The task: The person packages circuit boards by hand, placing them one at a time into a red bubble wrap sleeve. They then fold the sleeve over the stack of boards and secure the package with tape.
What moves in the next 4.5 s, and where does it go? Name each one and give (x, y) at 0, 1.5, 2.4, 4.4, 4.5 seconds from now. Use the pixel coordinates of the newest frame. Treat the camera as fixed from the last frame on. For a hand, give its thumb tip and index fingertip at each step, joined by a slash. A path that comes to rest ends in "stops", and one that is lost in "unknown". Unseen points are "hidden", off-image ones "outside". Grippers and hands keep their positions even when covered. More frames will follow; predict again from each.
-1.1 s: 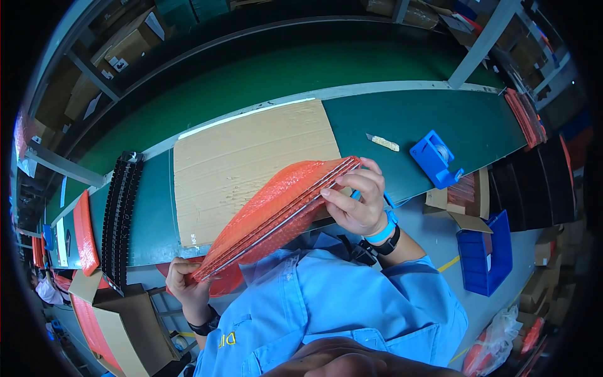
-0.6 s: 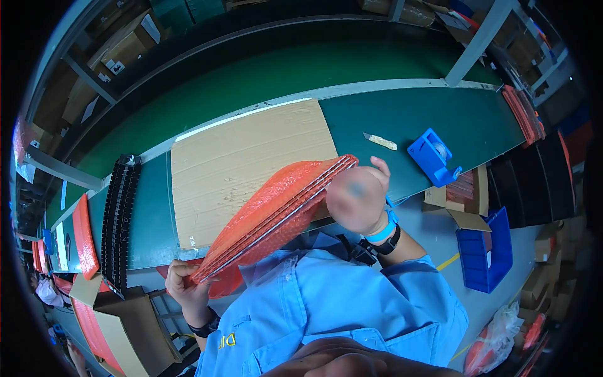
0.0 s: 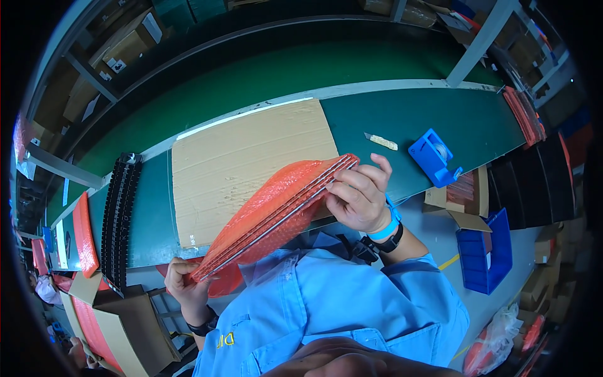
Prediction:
left hand: (220, 274)/(194, 269) (221, 272)/(196, 268) (235, 277)/(209, 269) unknown
right hand: (332, 190)/(331, 189) (332, 189)/(322, 177) (347, 188)/(339, 176) (334, 194)/(336, 190) (334, 194)/(336, 190)

